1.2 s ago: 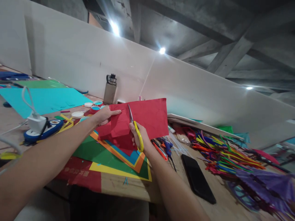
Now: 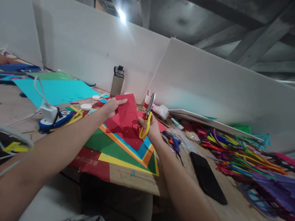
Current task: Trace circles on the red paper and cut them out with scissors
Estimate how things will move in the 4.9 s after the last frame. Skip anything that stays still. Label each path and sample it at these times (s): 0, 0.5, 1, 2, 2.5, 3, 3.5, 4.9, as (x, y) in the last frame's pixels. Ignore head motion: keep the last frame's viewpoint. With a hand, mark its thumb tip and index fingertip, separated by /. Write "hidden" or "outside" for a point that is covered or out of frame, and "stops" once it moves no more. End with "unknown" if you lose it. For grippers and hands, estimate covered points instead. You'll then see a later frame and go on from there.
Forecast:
yellow-handled scissors: (147, 117) (154, 119) (151, 117) (155, 118) (157, 118) (158, 118) (159, 120) hidden
small red paper piece: (127, 112) (139, 108) (132, 98) (127, 93) (140, 104) (142, 106) (144, 108) (136, 94)
left hand: (129, 100)/(129, 100) (137, 104)/(138, 108) (136, 106)/(135, 103) (133, 103)/(132, 101) (139, 115)/(140, 112) (138, 106)/(141, 110) (132, 99)/(140, 108) (135, 102)/(133, 100)
right hand: (138, 118)/(143, 114) (145, 115)/(151, 113) (142, 117)/(147, 112) unknown

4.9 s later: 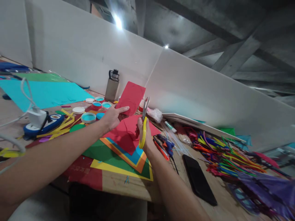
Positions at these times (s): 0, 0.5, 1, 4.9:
small red paper piece: (131, 99) (131, 98) (131, 98) (136, 104)

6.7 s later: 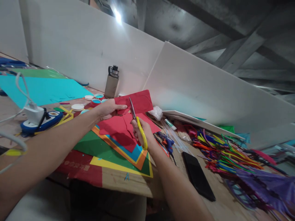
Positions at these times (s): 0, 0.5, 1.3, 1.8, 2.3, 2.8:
small red paper piece: (134, 103) (133, 105) (134, 108) (136, 109) (135, 109) (132, 112)
left hand: (129, 107)/(126, 106) (128, 109)/(125, 104) (128, 103)/(127, 105) (119, 90)/(131, 105) (122, 92)/(130, 106) (128, 111)/(126, 111)

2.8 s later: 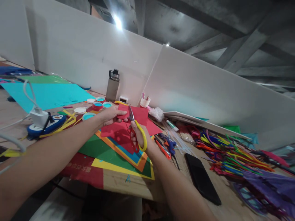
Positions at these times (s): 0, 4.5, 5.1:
small red paper piece: (133, 114) (126, 109) (123, 110)

